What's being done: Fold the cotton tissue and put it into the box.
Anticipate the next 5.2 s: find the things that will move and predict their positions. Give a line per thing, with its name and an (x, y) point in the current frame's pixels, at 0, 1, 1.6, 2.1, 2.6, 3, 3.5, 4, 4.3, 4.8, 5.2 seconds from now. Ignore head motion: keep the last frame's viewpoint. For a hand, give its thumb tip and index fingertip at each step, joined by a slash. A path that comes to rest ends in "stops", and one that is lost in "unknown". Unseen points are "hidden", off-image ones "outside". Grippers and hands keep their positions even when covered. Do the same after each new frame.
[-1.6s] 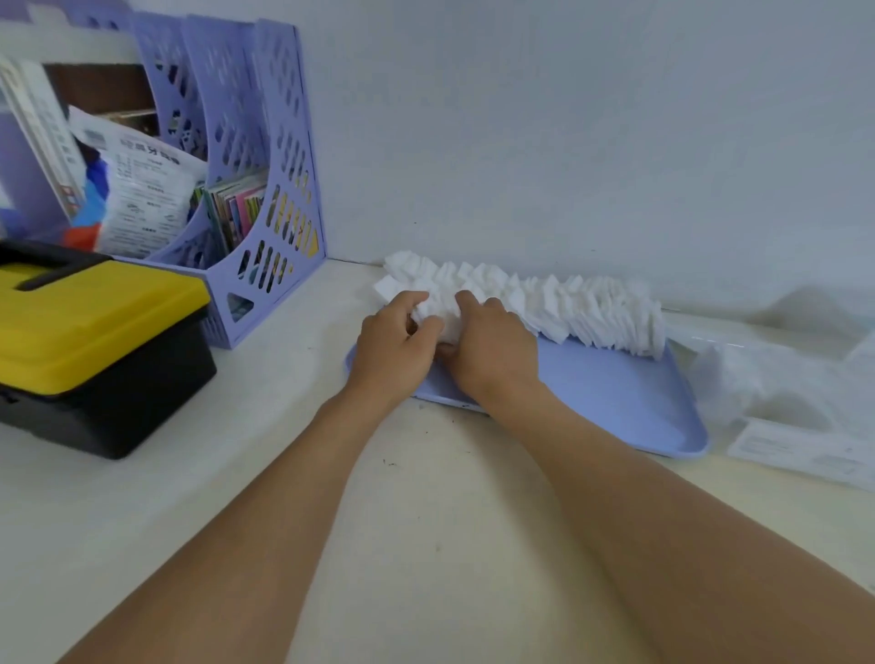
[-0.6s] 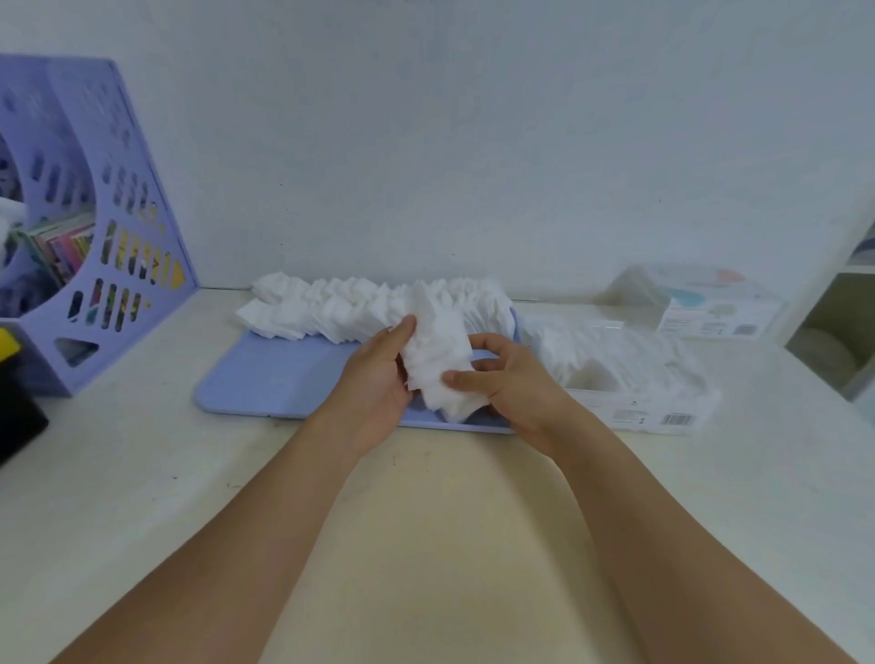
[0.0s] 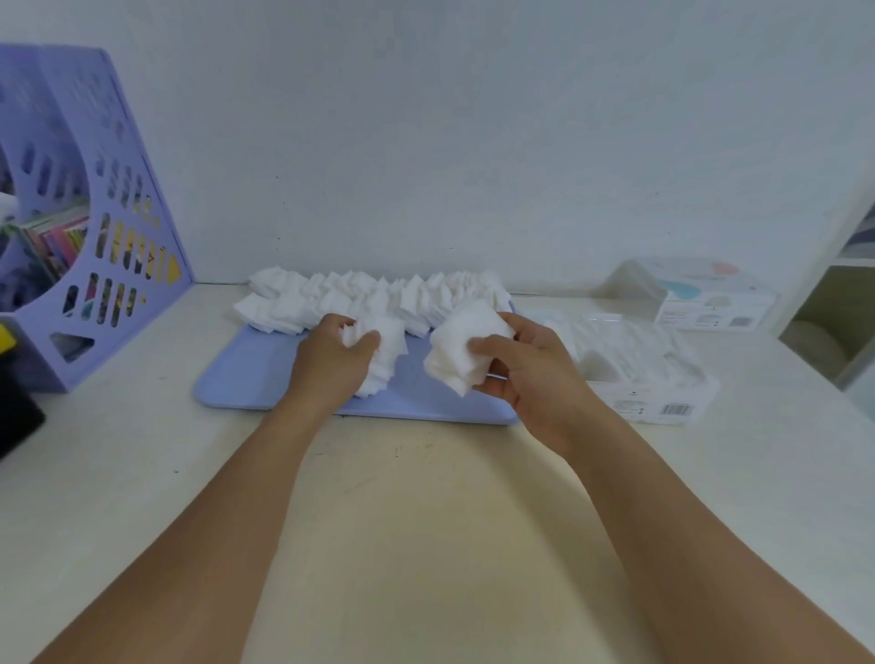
stack of white cotton pads: (463, 345) (482, 313) (470, 329) (467, 325) (463, 339) (468, 351) (504, 346) (594, 382) hidden hidden hidden
stack of white cotton pads: (377, 349) (357, 353) stops
left hand: (373, 330)/(356, 324) (434, 339)/(438, 309) (446, 340)/(462, 323) (434, 337)/(452, 320) (436, 346)/(458, 331) (455, 339)/(467, 324) (502, 342)/(503, 305) (585, 398)/(580, 374) (575, 393)/(581, 384) (569, 396)/(575, 375) (351, 338)/(324, 348)
right hand: (470, 348)/(467, 324) (501, 317)/(489, 313) (486, 337)/(472, 329) (484, 325)/(496, 307) (485, 330)/(485, 342) (471, 309)/(490, 275) (507, 349)/(506, 333) (585, 366)/(618, 365) (585, 368)/(601, 351) (565, 372)/(613, 301) (392, 353)/(413, 392)

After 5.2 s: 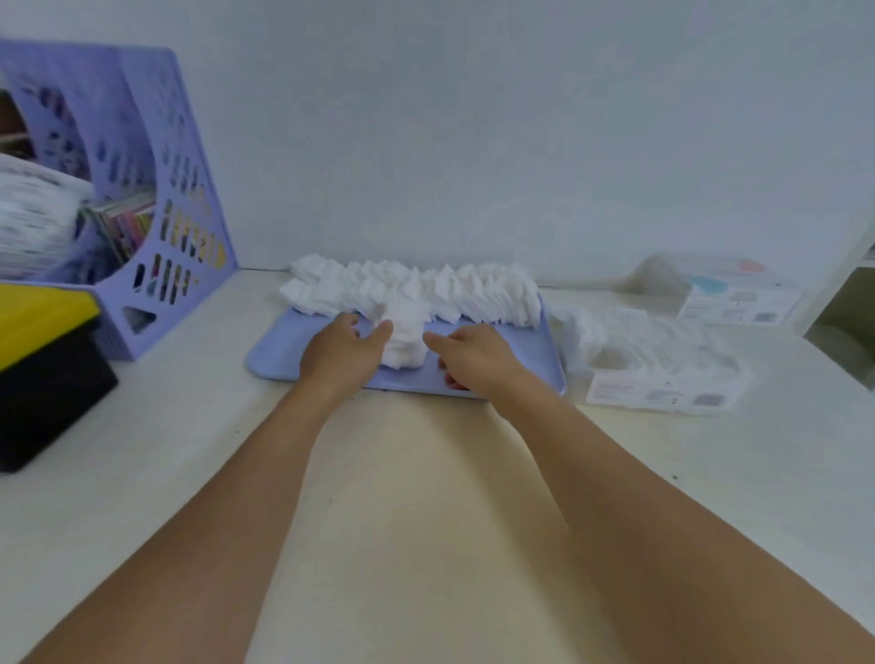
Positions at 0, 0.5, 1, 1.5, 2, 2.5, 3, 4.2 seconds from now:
stack of white cotton pads: (402, 334) (433, 337) (444, 336) (443, 336) (418, 314) (369, 319) (384, 313) (429, 319)
small stack of white cotton pads: hidden hidden hidden hidden hidden (428, 359) (446, 351) (446, 351)
left hand: (387, 320)/(359, 331) (429, 348)/(423, 324) (421, 357)/(425, 340) (428, 357)/(424, 329) (419, 301)/(427, 304) (374, 312)/(376, 306) (375, 311)/(386, 300) (406, 328)/(426, 325)
right hand: (426, 334)/(446, 370) (437, 328)/(435, 328) (451, 336)/(450, 316) (456, 329)/(456, 306) (423, 327)/(420, 307) (423, 338)/(438, 332) (459, 307)/(458, 300) (437, 308)/(431, 306)

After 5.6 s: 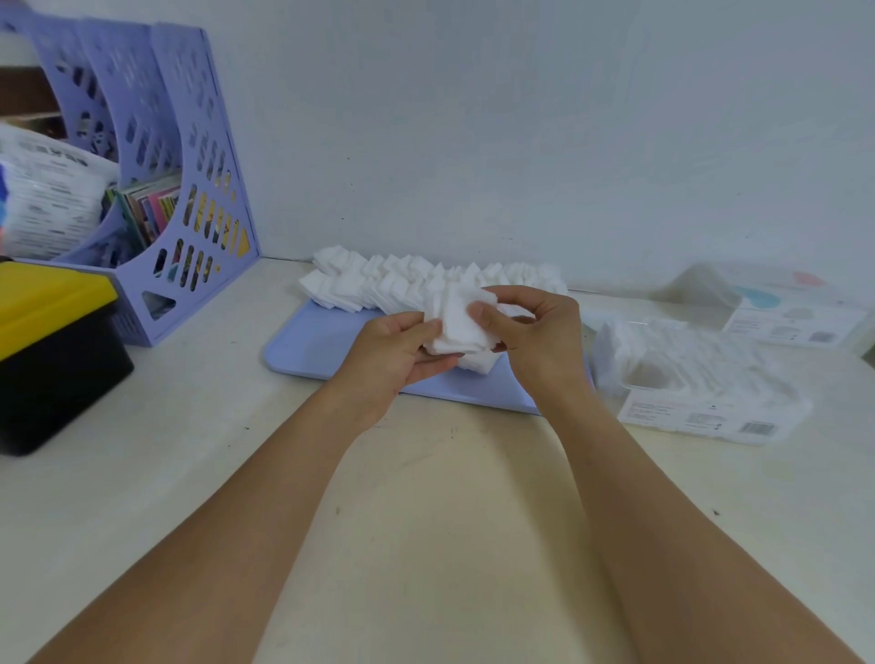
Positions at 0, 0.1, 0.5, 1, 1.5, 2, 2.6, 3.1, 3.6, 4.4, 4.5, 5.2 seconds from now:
stack of white cotton pads: (459, 318) (460, 312) (457, 327) (463, 330) (609, 334) (654, 380) hidden hidden hidden hidden hidden hidden
small stack of white cotton pads: (479, 361) (479, 361) (479, 361) (479, 361) (479, 361) (479, 361) (479, 361) (479, 361) (479, 361) (479, 361) (476, 350) (533, 337)
left hand: (440, 323)/(455, 320) (437, 322)/(450, 319) (433, 321)/(460, 321) (456, 326)/(475, 319) (588, 302)/(582, 281) (621, 396)/(634, 360) (646, 407)/(652, 370) (648, 415)/(652, 393) (649, 420)/(638, 385) (478, 315)/(456, 303) (461, 345)/(430, 333) (512, 347)/(532, 331)
right hand: (477, 309)/(477, 295) (485, 293)/(484, 287) (461, 314)/(469, 303) (448, 299)/(472, 270) (602, 295)/(603, 322) (641, 358)/(668, 366) (647, 367)/(647, 359) (637, 375)/(682, 300) (643, 369)/(635, 300) (561, 315)/(547, 292) (515, 349)/(503, 340) (533, 324)/(553, 291)

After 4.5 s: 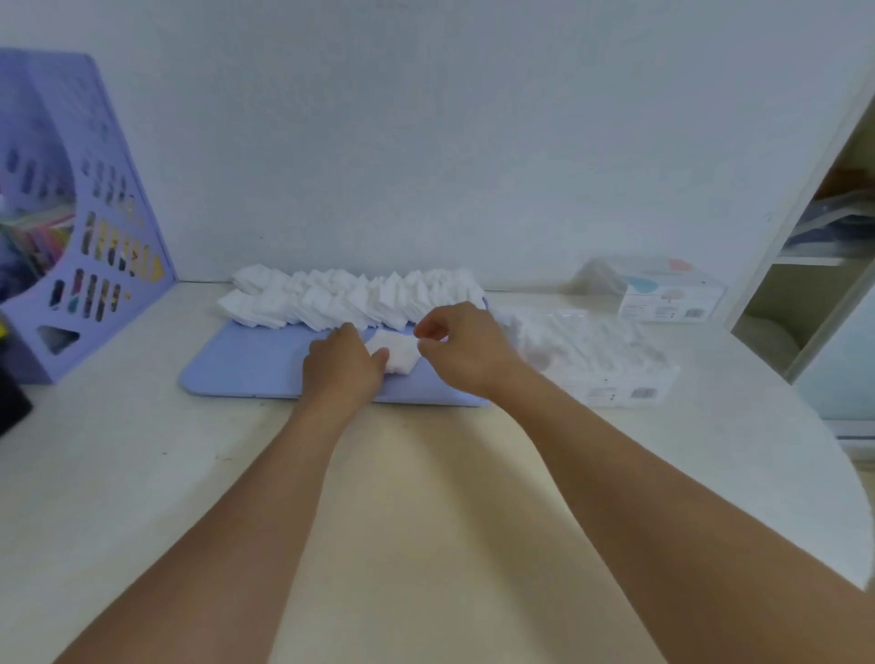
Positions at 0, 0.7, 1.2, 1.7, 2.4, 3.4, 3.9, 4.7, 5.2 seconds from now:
small stack of white cotton pads: (394, 352) (431, 330) (431, 343) (434, 352) (440, 368) (443, 350) (440, 358) (443, 359) (487, 359)
left hand: (383, 350)/(354, 341) (423, 345)/(443, 329) (433, 319)/(443, 327) (453, 316)/(473, 350) (455, 320)/(484, 347) (459, 347)/(477, 356) (449, 323)/(479, 340) (457, 378)/(483, 352) (503, 380)/(506, 378)
right hand: (427, 347)/(418, 340) (438, 323)/(455, 291) (435, 338)/(431, 326) (438, 340)/(434, 356) (429, 328)/(423, 323) (420, 409)/(418, 311) (420, 396)/(415, 328) (457, 378)/(425, 334) (479, 369)/(496, 367)

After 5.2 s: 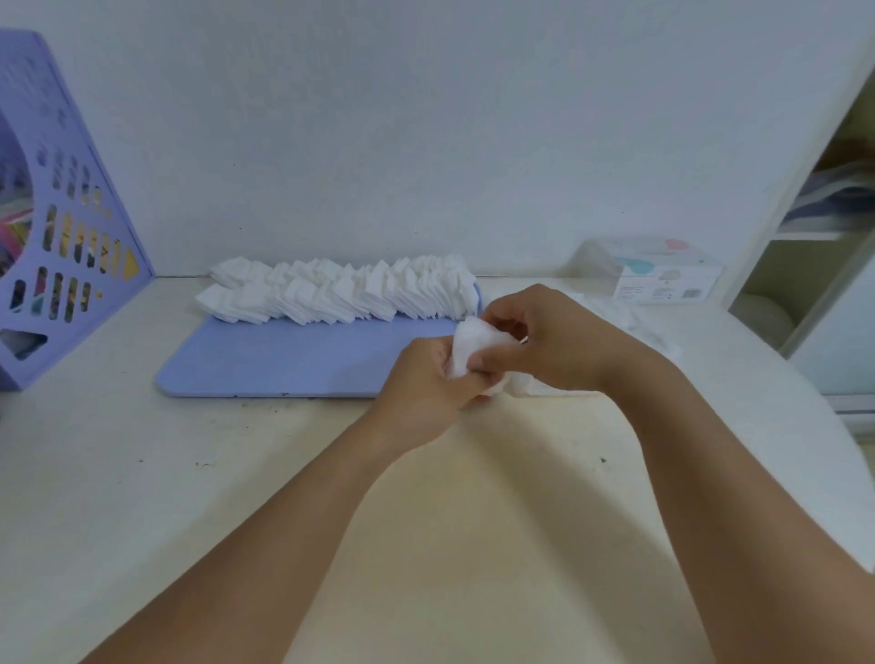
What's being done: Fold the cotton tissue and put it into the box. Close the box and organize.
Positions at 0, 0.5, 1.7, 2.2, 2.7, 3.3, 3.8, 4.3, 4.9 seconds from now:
small stack of white cotton pads: (479, 352) (542, 315) hidden hidden hidden hidden hidden hidden hidden
clear plastic box with hinged lid: (592, 348) (592, 348) (592, 348) (592, 348) (592, 348) (592, 348) (593, 364) (610, 374) (582, 345)
left hand: (497, 371)/(500, 369) (530, 383)/(527, 334) (536, 403)/(548, 365) (547, 373)/(512, 393) (569, 305)/(539, 282) (552, 301)/(523, 273) (501, 331)/(490, 290) (581, 361)/(568, 332) (564, 357)/(550, 307)
right hand: (471, 361)/(489, 358) (543, 306)/(541, 322) (541, 357)/(556, 354) (611, 316)/(623, 301) (565, 336)/(590, 299) (652, 285)/(628, 296) (656, 343)/(656, 302) (638, 346)/(623, 326) (580, 355)/(567, 318)

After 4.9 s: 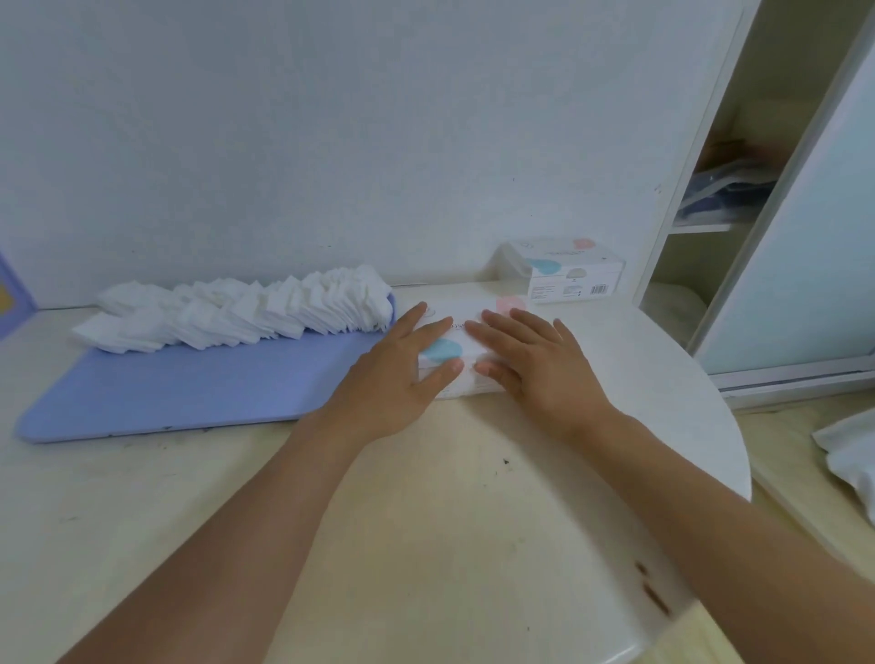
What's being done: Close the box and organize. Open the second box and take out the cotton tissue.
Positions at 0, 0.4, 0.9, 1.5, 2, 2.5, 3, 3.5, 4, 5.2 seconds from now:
clear plastic box with hinged lid: (479, 349) (444, 293) stops
clear plastic box with hinged lid: (563, 270) (563, 270) (564, 270) (558, 350) (507, 392) (478, 378) (487, 395) (498, 392) stops
left hand: (463, 362)/(451, 313) (409, 358)/(394, 325) (412, 359)/(401, 333) (414, 406)/(406, 366) (468, 452)/(435, 357) (430, 390)/(409, 332) (455, 438)/(431, 354) (310, 339)/(316, 331) (332, 379)/(328, 339) (306, 380)/(338, 354)
right hand: (480, 358)/(470, 323) (463, 296)/(445, 271) (505, 252)/(531, 265) (543, 377)/(546, 313) (511, 387)/(488, 342) (481, 357)/(490, 336) (425, 395)/(471, 426) (356, 359)/(376, 332) (331, 362)/(360, 335) (327, 345)/(357, 356)

